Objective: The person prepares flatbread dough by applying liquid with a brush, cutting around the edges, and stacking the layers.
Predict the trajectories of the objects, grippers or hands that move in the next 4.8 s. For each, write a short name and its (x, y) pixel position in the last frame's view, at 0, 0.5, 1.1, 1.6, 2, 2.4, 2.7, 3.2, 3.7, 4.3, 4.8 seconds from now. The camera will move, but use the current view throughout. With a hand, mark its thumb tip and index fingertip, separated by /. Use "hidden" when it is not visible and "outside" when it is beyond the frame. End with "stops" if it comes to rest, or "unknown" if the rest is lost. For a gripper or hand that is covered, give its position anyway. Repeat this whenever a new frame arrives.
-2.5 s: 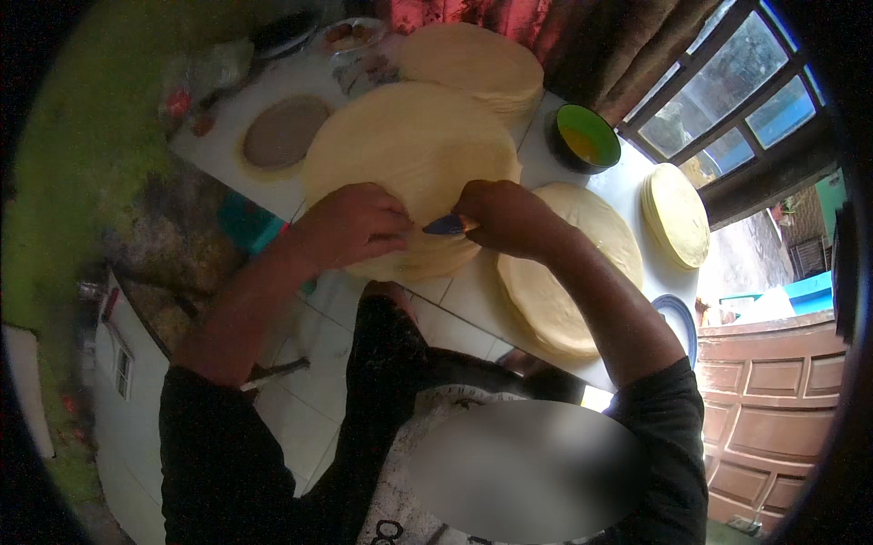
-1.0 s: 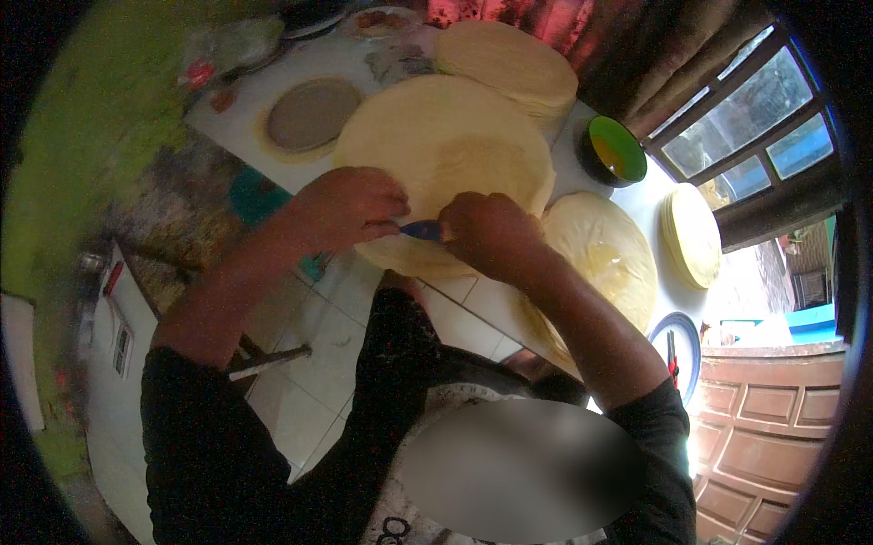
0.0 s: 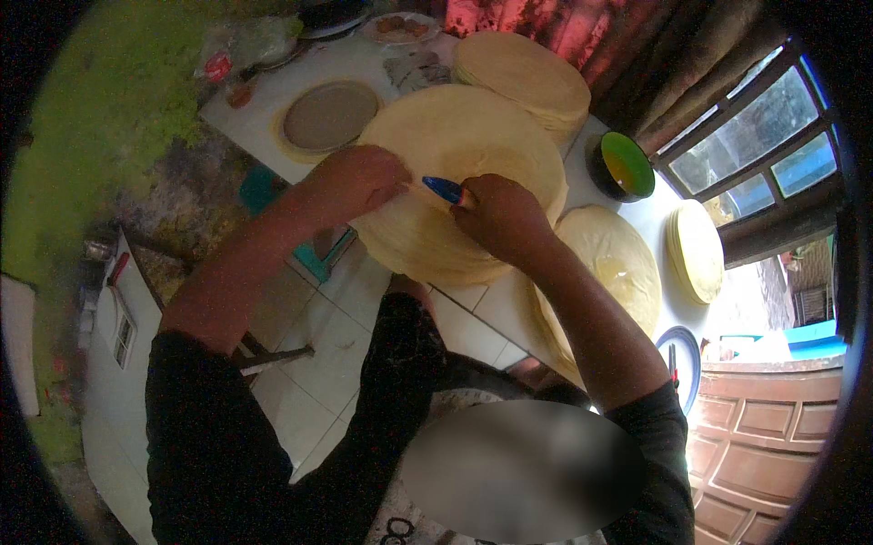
pastry brush with blue-tipped handle: (462, 198) (482, 164) (658, 100) (768, 190) (763, 257) (639, 348) (633, 359) (625, 364) (626, 369) (614, 253) (616, 276)
thin round dough sheet: (467, 161) (475, 144) (564, 97) (664, 145) (702, 221) (616, 278) (611, 285) (607, 289) stops
left hand: (398, 189)/(402, 177) (392, 148)/(395, 133) (503, 15)/(495, 12) (685, 68)/(657, 55) (701, 182)/(697, 166) (566, 298)/(583, 292) (551, 307)/(571, 302) (532, 313)/(553, 308) (536, 324)/(554, 317) (531, 330)/(547, 306) (523, 323)/(536, 304)
right hand: (455, 210)/(464, 203) (474, 174)/(483, 172) (618, 90)/(632, 85) (738, 177)/(738, 173) (742, 248)/(740, 245) (636, 339)/(636, 335) (628, 350)/(632, 345) (616, 359)/(623, 355) (613, 364)/(618, 360) (609, 259)/(612, 253) (619, 279)/(621, 270)

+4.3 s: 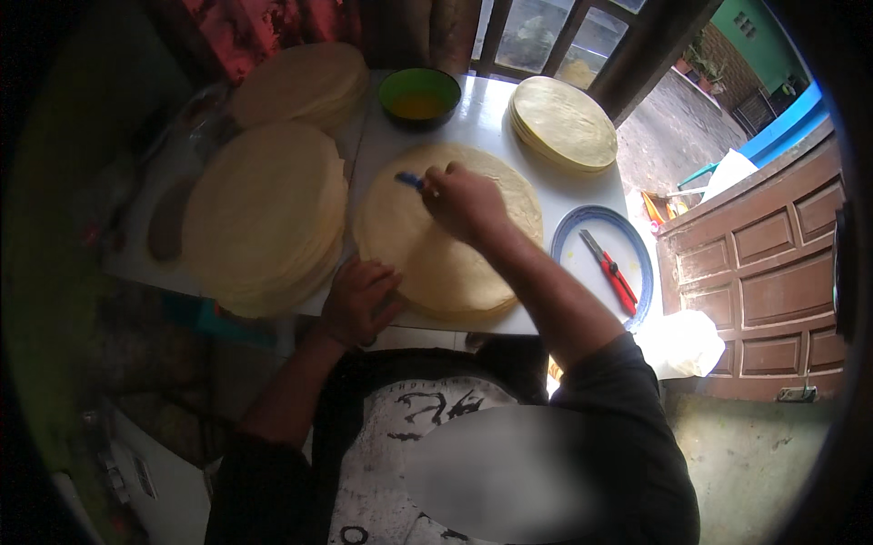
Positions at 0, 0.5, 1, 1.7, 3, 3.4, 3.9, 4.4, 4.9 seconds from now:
pastry brush with blue-tipped handle: (431, 188) (453, 207) (467, 255) (295, 254) outside (521, 8) (557, 202) (533, 292) (532, 295)
thin round dough sheet: (263, 211) (263, 211) (263, 211) (247, 218) (205, 75) (380, 90) (448, 182) (455, 222) (451, 224)
left hand: (397, 308)/(396, 278) (379, 307)/(378, 284) (258, 298)/(256, 273) (261, 274)/(260, 263) (123, 87)/(124, 91) (272, 22)/(265, 36) (399, 220)/(407, 201) (399, 293)/(408, 275) (396, 295)/(405, 276)
right hand: (427, 198)/(430, 189) (458, 207)/(454, 198) (470, 269)/(461, 256) (297, 270)/(289, 249) (252, 4)/outside (457, 11)/(461, 4) (546, 199)/(540, 192) (521, 286)/(517, 276) (520, 293)/(517, 282)

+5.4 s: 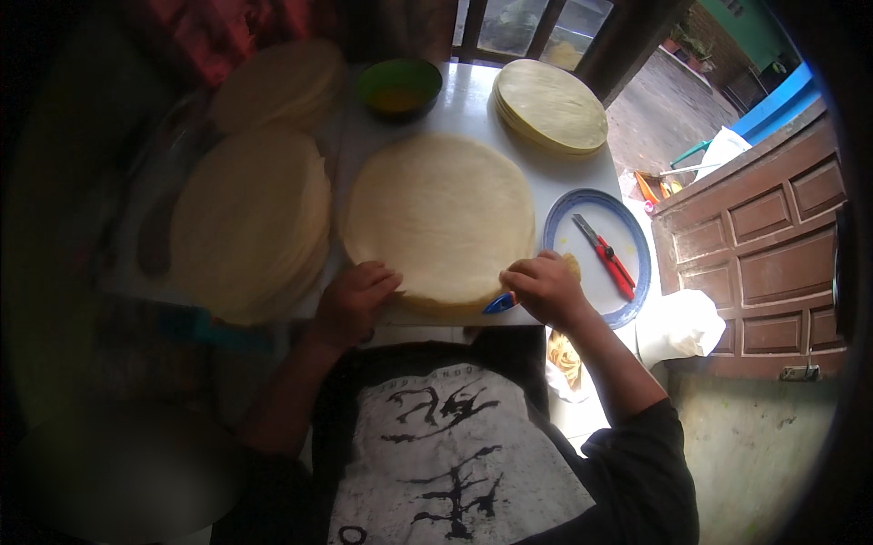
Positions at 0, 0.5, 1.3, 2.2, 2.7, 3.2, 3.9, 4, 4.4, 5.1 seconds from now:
pastry brush with blue-tipped handle: (527, 290) (461, 168) (415, 240) (421, 176) (448, 297) (431, 217) (430, 79) (435, 89) stops
thin round dough sheet with small hole: (248, 218) (248, 218) (248, 218) (248, 218) (248, 218) (245, 218) (246, 209) (248, 209) (250, 194) (238, 157)
left hand: (390, 295)/(398, 279) (387, 309)/(388, 281) (385, 309)/(384, 279) (308, 293)/(302, 268) (344, 334)/(338, 311) (261, 289)/(251, 265) (259, 287)/(254, 275) (258, 284)/(253, 272) (239, 237)/(237, 222) (171, 185)/(176, 187)
right hand: (514, 290)/(508, 280) (451, 176)/(454, 165) (421, 243)/(408, 234) (412, 193)/(410, 186) (455, 288)/(442, 274) (432, 212)/(429, 208) (419, 91)/(410, 85) (430, 95)/(425, 89) (275, 224)/(273, 185) (229, 118)/(241, 105)

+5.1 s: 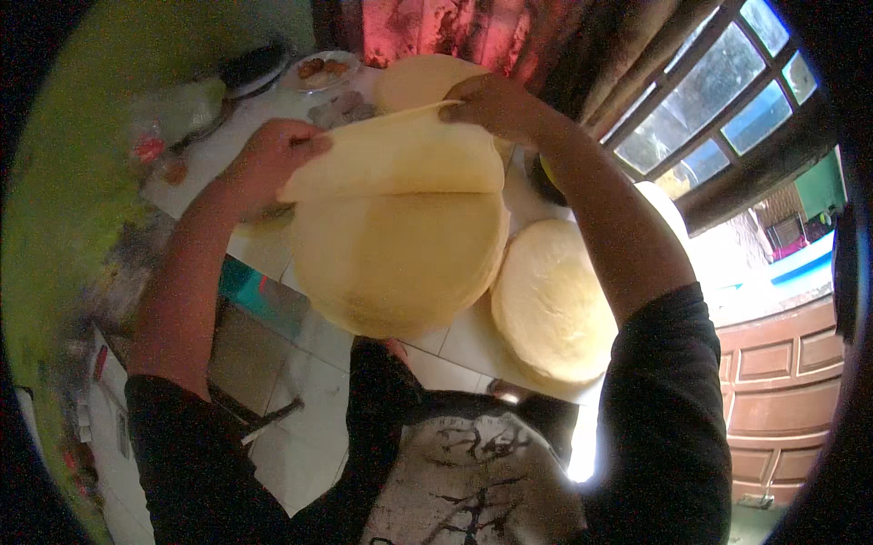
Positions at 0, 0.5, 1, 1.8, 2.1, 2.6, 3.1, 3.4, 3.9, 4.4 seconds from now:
thin round dough sheet with small hole: (396, 154) (420, 63) (562, 198) (687, 240) (653, 276) (615, 266) (574, 298) (577, 299) (593, 287) (694, 192)
left hand: (326, 146)/(323, 149) (327, 22)/(318, 30) (427, 78)/(402, 66) (668, 176)/(651, 169) (643, 210)/(629, 198) (574, 270)/(585, 264) (490, 319)/(507, 306) (495, 314)/(519, 299) (531, 278)/(547, 268) (665, 79)/(654, 67)
right hand: (438, 120)/(444, 111) (492, 20)/(493, 22) (673, 164)/(660, 146) (732, 241)/(727, 234) (710, 243)/(701, 240) (647, 312)/(649, 302) (597, 359)/(603, 353) (596, 360)/(604, 353) (630, 327)/(636, 321) (765, 188)/(752, 185)

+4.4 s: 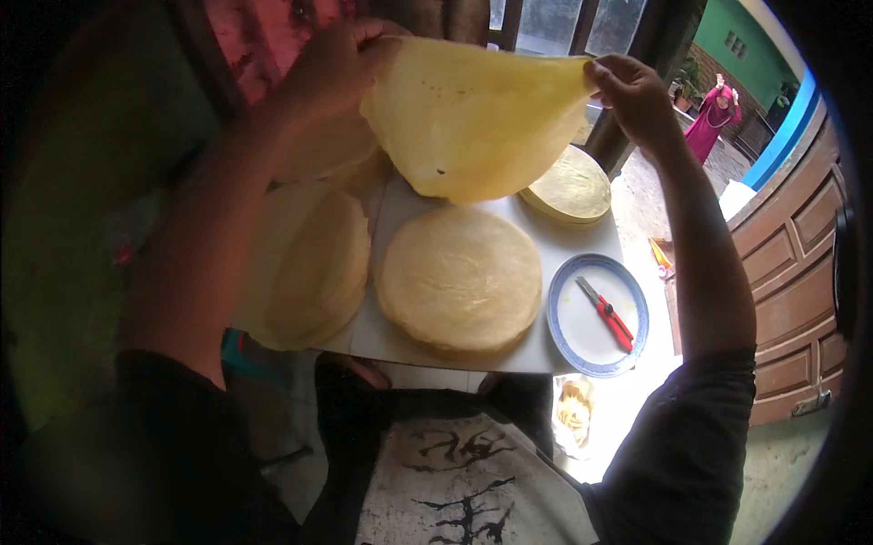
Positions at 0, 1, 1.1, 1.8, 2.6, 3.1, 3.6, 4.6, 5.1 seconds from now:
thin round dough sheet with small hole: (471, 116) (244, 187) (237, 189) (201, 260) stops
thin round dough sheet: (303, 263) (303, 263) (303, 263) (303, 263) (295, 259) (291, 252) (290, 244) (269, 120) (410, 178)
left hand: (394, 47)/(397, 42) (166, 166)/(181, 148) (160, 174)/(174, 156) (166, 271)/(156, 262) (285, 329)/(286, 307) (294, 324)/(294, 310) (270, 303)/(270, 282) (190, 101)/(193, 103) (294, 105)/(293, 105)
right hand: (586, 64)/(581, 73) (398, 59)/(409, 60) (379, 63)/(390, 60) (236, 181)/(240, 169) (343, 309)/(336, 297) (319, 298)/(324, 288) (321, 266)/(313, 257) (281, 49)/(291, 42) (442, 75)/(448, 75)

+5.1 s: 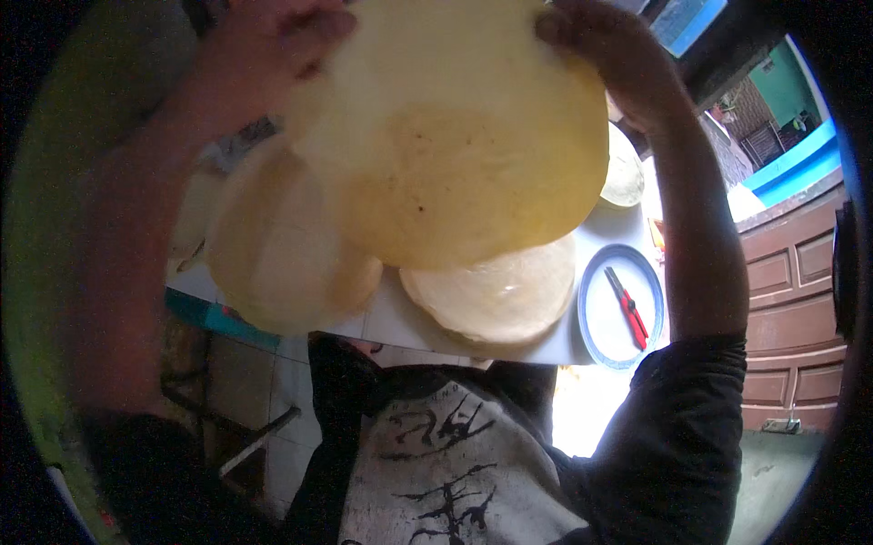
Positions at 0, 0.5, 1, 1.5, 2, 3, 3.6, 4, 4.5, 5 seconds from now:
thin round dough sheet: (457, 136) (509, 197) (495, 245) (493, 248) (492, 253) (490, 259) (492, 255) stops
left hand: (320, 23)/(315, 25) (459, 241)/(466, 225) (449, 312)/(456, 300) (445, 309)/(453, 296) (437, 318)/(445, 307) (440, 337)/(448, 310) (471, 322)/(479, 310) (484, 336)/(492, 326) (477, 334)/(489, 326) (488, 326)/(491, 313)
right hand: (542, 24)/(540, 24) (586, 239)/(580, 228) (551, 314)/(550, 308) (551, 316)/(550, 310) (541, 330)/(540, 322) (525, 342)/(526, 329) (521, 335)/(527, 331) (521, 330)/(525, 324) stops

